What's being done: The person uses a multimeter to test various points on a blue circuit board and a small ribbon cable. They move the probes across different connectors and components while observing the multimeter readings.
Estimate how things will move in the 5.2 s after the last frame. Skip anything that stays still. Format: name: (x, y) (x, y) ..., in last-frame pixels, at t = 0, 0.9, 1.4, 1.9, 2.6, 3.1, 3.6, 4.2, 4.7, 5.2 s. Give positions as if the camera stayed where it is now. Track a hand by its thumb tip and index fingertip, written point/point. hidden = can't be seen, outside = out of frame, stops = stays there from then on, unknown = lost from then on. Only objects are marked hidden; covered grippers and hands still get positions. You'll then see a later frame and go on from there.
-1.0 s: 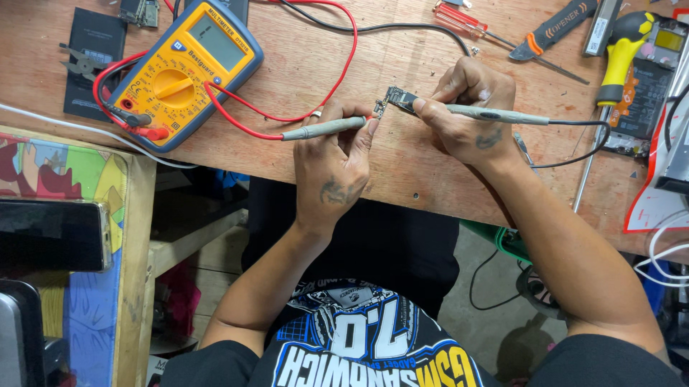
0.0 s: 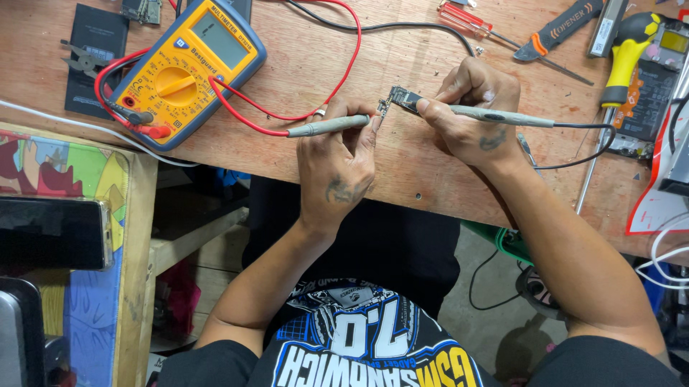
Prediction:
grey multimeter probe with black lead: (489, 114) (489, 112) (490, 112) (488, 111) (489, 112) (484, 113) (475, 112) (475, 117) stops

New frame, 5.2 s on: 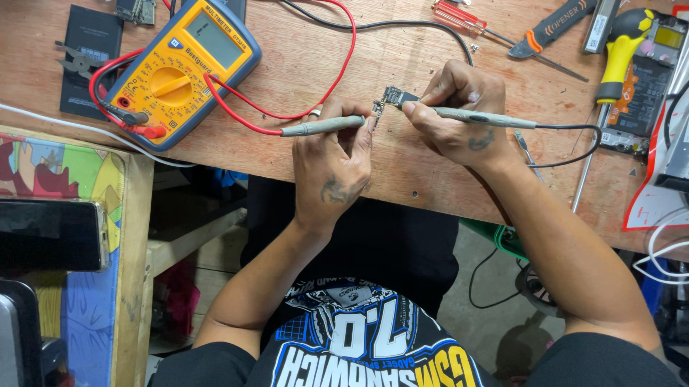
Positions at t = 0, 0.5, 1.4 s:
grey multimeter probe with red lead: (324, 126) (317, 139) (312, 138)
grey multimeter probe with black lead: (472, 116) (502, 83) (480, 129)
right hand: (409, 103)/(438, 107) (450, 67)/(458, 62) (421, 102)/(432, 99)

